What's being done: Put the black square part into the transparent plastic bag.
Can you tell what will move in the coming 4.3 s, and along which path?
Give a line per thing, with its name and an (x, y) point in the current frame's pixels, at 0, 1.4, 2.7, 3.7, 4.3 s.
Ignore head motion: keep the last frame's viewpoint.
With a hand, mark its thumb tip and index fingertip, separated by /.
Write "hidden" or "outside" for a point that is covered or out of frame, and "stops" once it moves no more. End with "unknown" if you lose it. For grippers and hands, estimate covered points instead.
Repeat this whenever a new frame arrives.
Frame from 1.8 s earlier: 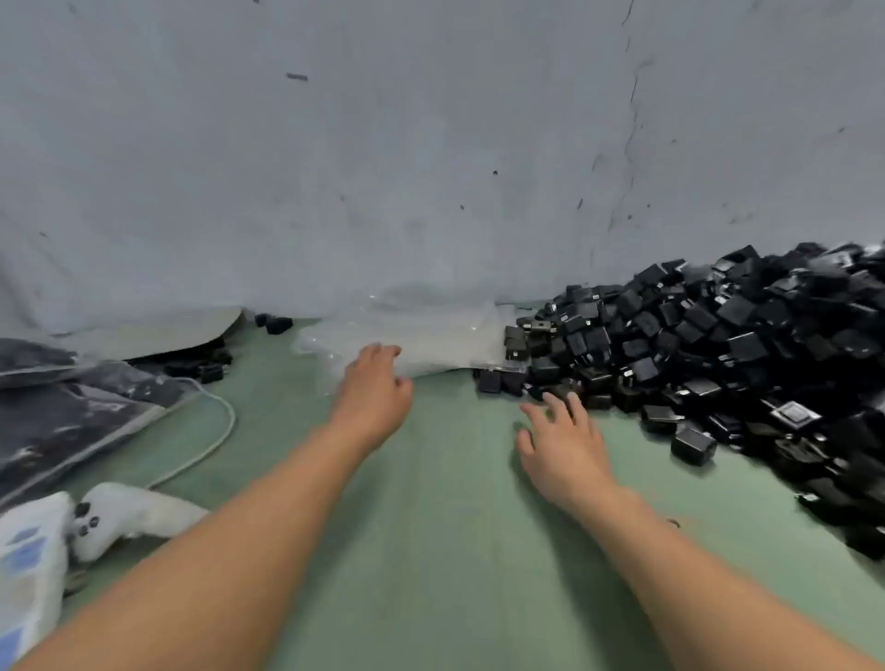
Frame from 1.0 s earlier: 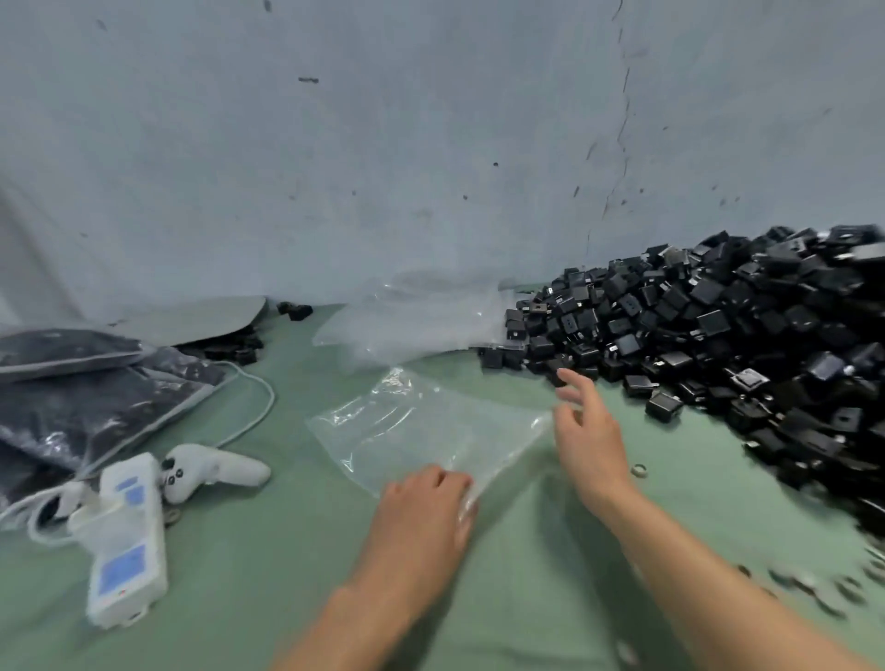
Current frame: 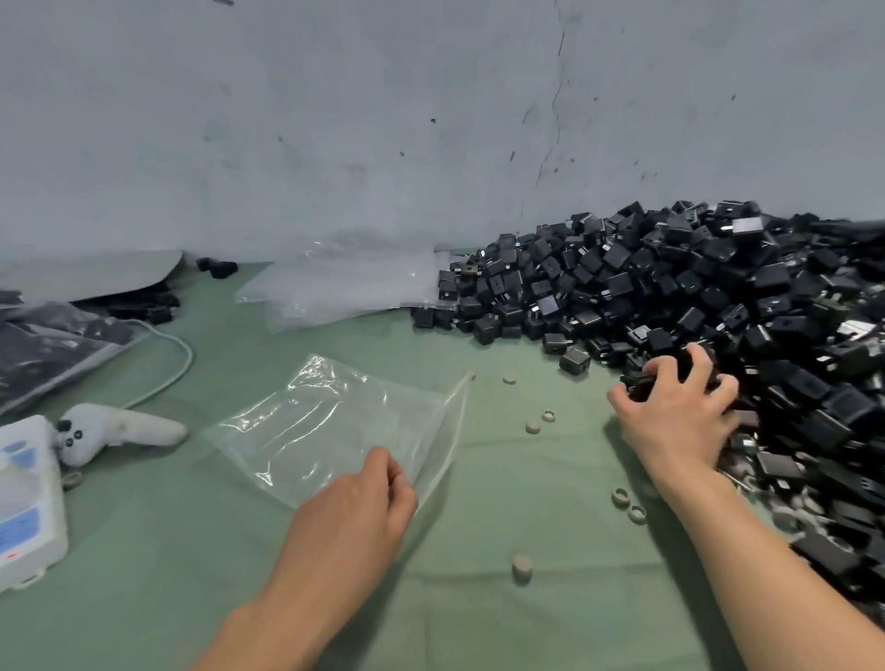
transparent plastic zip bag: (346, 434) (407, 442) stops
handful of black square parts: (671, 376) (532, 413) (488, 420) (321, 440) (313, 463)
black square part: hidden hidden hidden (593, 470) (482, 414)
left hand: (402, 477)/(394, 489) (311, 455)/(328, 419) (383, 424)/(398, 418) (295, 404)/(325, 407) (301, 430)/(322, 430)
right hand: (621, 393)/(652, 380) (516, 424)/(531, 387) (475, 375)/(469, 379) (472, 381)/(479, 353) (477, 410)/(460, 389)

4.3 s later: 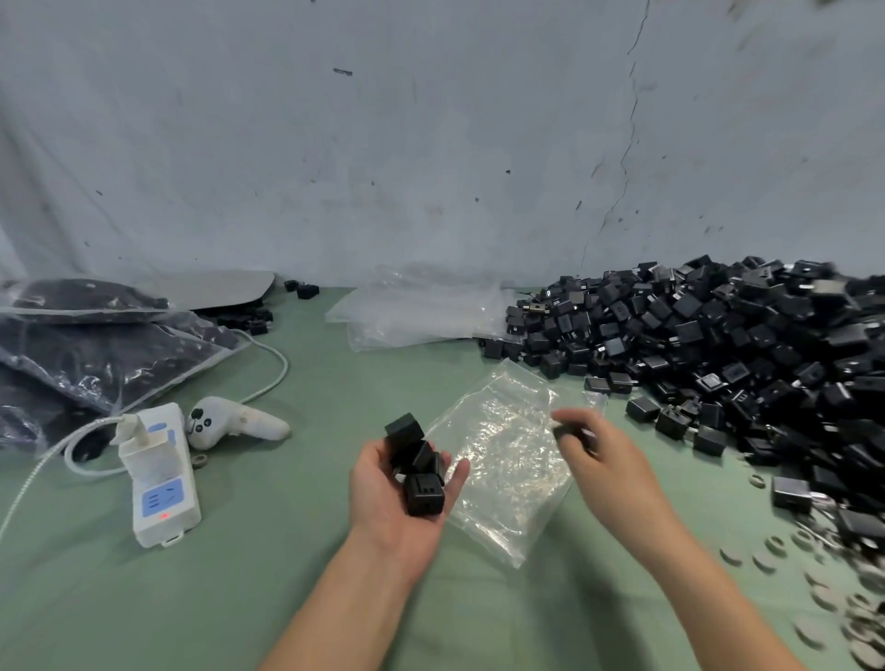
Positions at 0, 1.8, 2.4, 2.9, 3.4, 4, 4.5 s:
transparent plastic zip bag: (509, 457) (499, 434) (477, 437) (465, 474) stops
handful of black square parts: (418, 466) hidden hidden (471, 520) (448, 508) stops
right hand: (564, 435)/(548, 414) (444, 472)/(439, 471) (432, 495)/(422, 483) (505, 454)/(492, 412) (454, 494)/(439, 467) (468, 468)/(452, 453) (463, 477)/(445, 469)

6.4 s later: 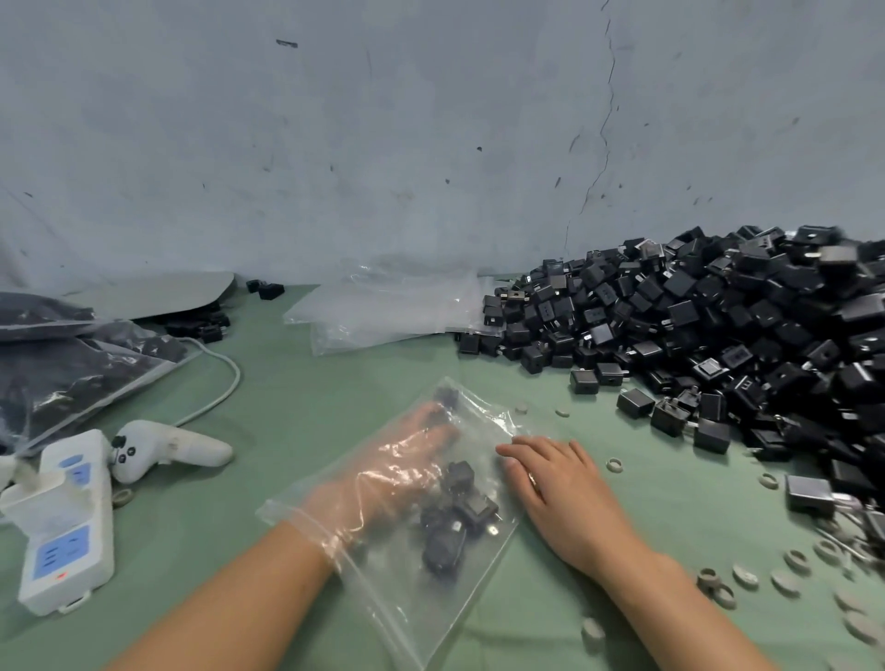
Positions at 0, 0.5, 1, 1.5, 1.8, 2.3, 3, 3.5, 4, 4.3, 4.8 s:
transparent plastic zip bag: (408, 519) (369, 610) (362, 634) (354, 635) (348, 642) (352, 634) (350, 635) (348, 623) (355, 619) (348, 631) (347, 633)
handful of black square parts: (454, 516) (454, 516) (454, 516) (454, 516) (417, 657) (416, 649) (417, 653) (417, 660) (416, 658) outside (419, 655)
right hand: (511, 458)/(496, 445) (496, 500)/(480, 505) (488, 507)/(477, 497) (485, 505)/(477, 498) (482, 497)/(475, 493) (488, 490)/(479, 491) (485, 488)/(477, 492) (484, 490)/(467, 490) (504, 503)/(471, 504) stops

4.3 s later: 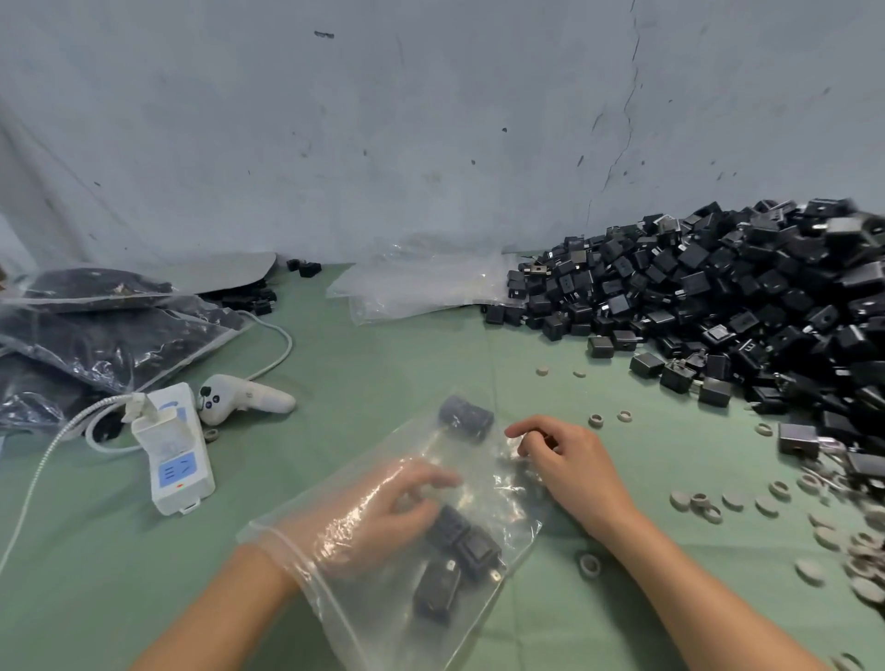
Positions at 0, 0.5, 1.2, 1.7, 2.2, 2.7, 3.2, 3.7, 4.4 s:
handful of black square parts: (454, 556) (460, 544) (467, 547) (460, 550) (458, 552) (461, 503) (473, 460) (480, 434) (484, 429)
left hand: (445, 509)/(470, 494) (483, 497)/(484, 465) (507, 477)/(514, 468) (505, 469)/(511, 443) (444, 507)/(466, 505) (466, 508)/(489, 467) (496, 497)/(482, 480) (499, 493)/(505, 479) (506, 483)/(514, 475)
right hand: (531, 438)/(504, 439) (528, 437)/(502, 440) (551, 419)/(529, 425) (531, 430)/(506, 433) (529, 433)/(501, 433) (532, 430)/(504, 432) (546, 423)/(518, 427) stops

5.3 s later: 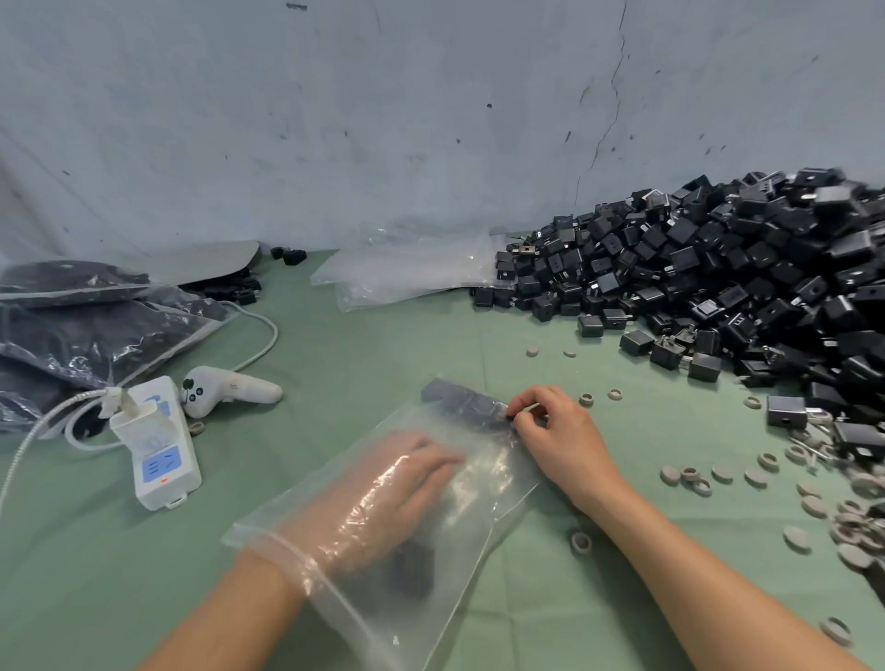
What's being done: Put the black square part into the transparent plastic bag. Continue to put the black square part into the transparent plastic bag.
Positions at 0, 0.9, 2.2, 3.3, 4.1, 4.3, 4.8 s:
transparent plastic zip bag: (397, 519) (403, 518) (403, 526) (410, 537) (424, 497) (436, 465) (451, 456)
handful of black square parts: (467, 407) (467, 407) (480, 412) (481, 408) (508, 407) (557, 406) (563, 408)
left hand: (451, 461)/(469, 456) (470, 521)/(446, 500) (492, 482)/(528, 463) (505, 482)/(526, 446) (362, 481)/(408, 466) (295, 469)/(336, 474) (447, 337)/(471, 318)
right hand: (521, 415)/(509, 418) (535, 408)/(507, 416) (549, 398)/(520, 403) (516, 409)/(500, 412) (450, 428)/(444, 414) (491, 410)/(489, 402) (634, 354)/(623, 342)

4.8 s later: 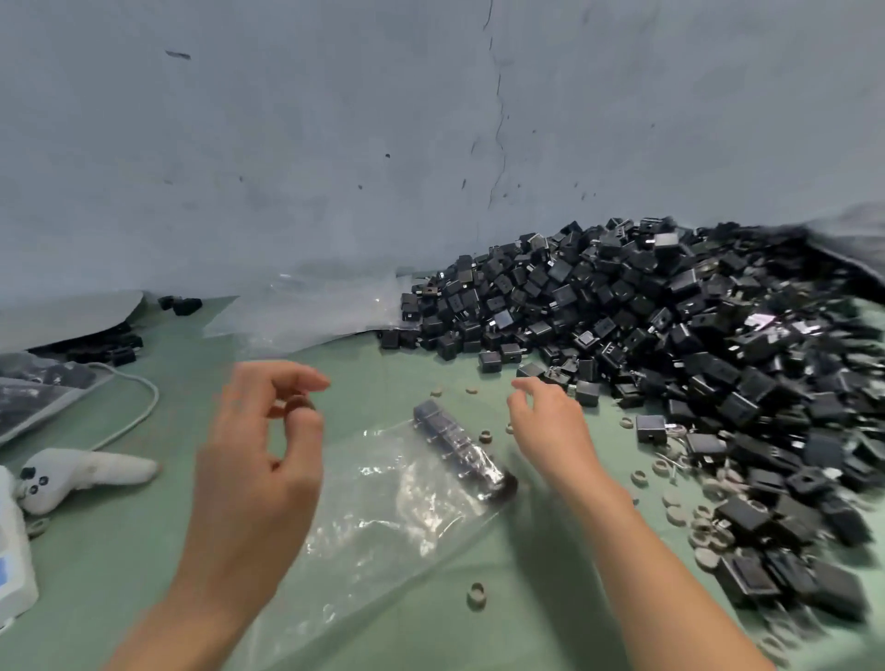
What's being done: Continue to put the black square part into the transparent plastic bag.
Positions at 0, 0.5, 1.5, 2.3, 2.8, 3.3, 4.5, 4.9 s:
transparent plastic zip bag: (380, 515) (380, 515) (380, 515) (380, 515) (380, 515) (380, 515) (347, 522) (352, 521)
handful of black square parts: hidden (560, 379) (565, 393) (505, 428) (409, 510) (447, 488) (453, 457) (474, 443)
black square part: hidden hidden hidden (480, 393) (372, 475) (203, 495) (256, 544) (317, 554)
left hand: (310, 406)/(332, 385) (519, 347)/(501, 322) (531, 340)/(550, 347) (445, 378)/(459, 368) (370, 466)/(379, 459) (198, 495)/(213, 470) (274, 536)/(282, 529) (256, 542)/(263, 543)
right hand: (519, 391)/(512, 379) (614, 372)/(608, 362) (593, 370)/(577, 362) (533, 400)/(518, 379) (413, 462)/(391, 438) (448, 442)/(431, 418) (452, 424)/(440, 405) (474, 411)/(462, 394)

